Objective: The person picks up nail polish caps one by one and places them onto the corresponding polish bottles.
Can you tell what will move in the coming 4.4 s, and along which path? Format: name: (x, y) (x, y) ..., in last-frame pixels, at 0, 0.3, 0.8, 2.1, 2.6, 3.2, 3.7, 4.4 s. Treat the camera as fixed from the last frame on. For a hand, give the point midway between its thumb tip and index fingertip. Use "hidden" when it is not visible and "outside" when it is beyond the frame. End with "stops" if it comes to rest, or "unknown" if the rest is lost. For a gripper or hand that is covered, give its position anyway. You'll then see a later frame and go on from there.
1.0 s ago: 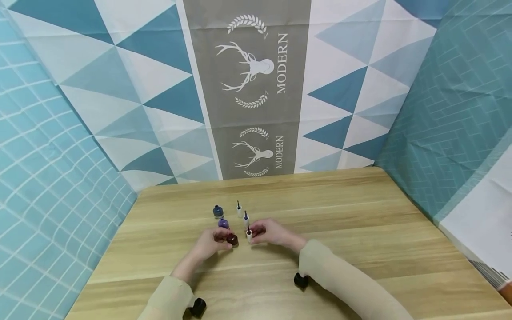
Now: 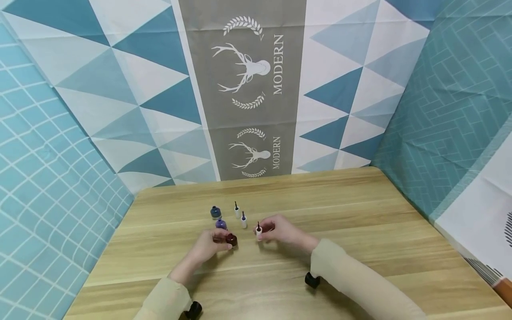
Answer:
dark red nail polish bottle: (231, 240) (235, 237) (245, 232) (267, 214) (275, 221) (275, 227) stops
white cap with red brush: (259, 232) (268, 228) (284, 220) (313, 185) (310, 184) (306, 193) (302, 200) (301, 203)
left hand: (226, 244) (231, 242) (241, 235) (262, 217) (272, 224) stops
right hand: (251, 238) (261, 232) (277, 224) (311, 188) (307, 187) (302, 197) (297, 204) (295, 208)

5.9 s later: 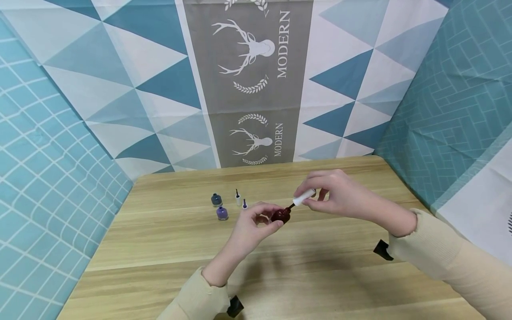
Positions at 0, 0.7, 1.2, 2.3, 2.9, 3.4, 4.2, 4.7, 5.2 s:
white cap with red brush: (303, 197) (299, 201) (294, 201) (287, 196) (286, 193) (286, 194) stops
right hand: (297, 203) (293, 206) (288, 205) (282, 200) (280, 199) (279, 190) (279, 195) stops

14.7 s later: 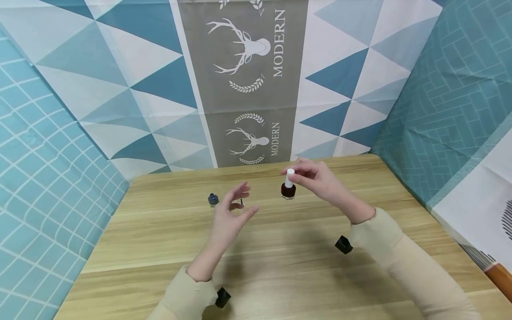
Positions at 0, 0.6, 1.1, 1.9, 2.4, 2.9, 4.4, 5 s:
dark red nail polish bottle: (288, 190) (304, 183) (312, 184) (317, 186) stops
white cap with red brush: (290, 178) (307, 171) (315, 174) (320, 177) stops
left hand: (249, 196) (212, 206) (207, 211) (214, 213) (214, 214) stops
right hand: (281, 177) (299, 169) (308, 171) (314, 174) (313, 176) (316, 174) (260, 190) (248, 204)

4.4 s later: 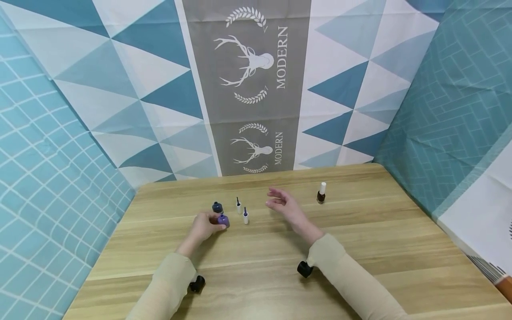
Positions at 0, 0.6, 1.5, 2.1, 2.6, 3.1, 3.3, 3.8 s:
purple nail polish bottle: (223, 220) (224, 220) (223, 221) (224, 220) (230, 214) (240, 207) (242, 204) (250, 199)
white cap with purple brush: (246, 217) (246, 217) (245, 217) (248, 215) (261, 207) (277, 196) (283, 191) (293, 179)
left hand: (218, 224) (218, 224) (218, 224) (218, 223) (226, 217) (236, 212) (239, 210) (247, 204)
right hand: (264, 197) (251, 212) (239, 218) (243, 217) (255, 210) (271, 197) (277, 193) (288, 181)

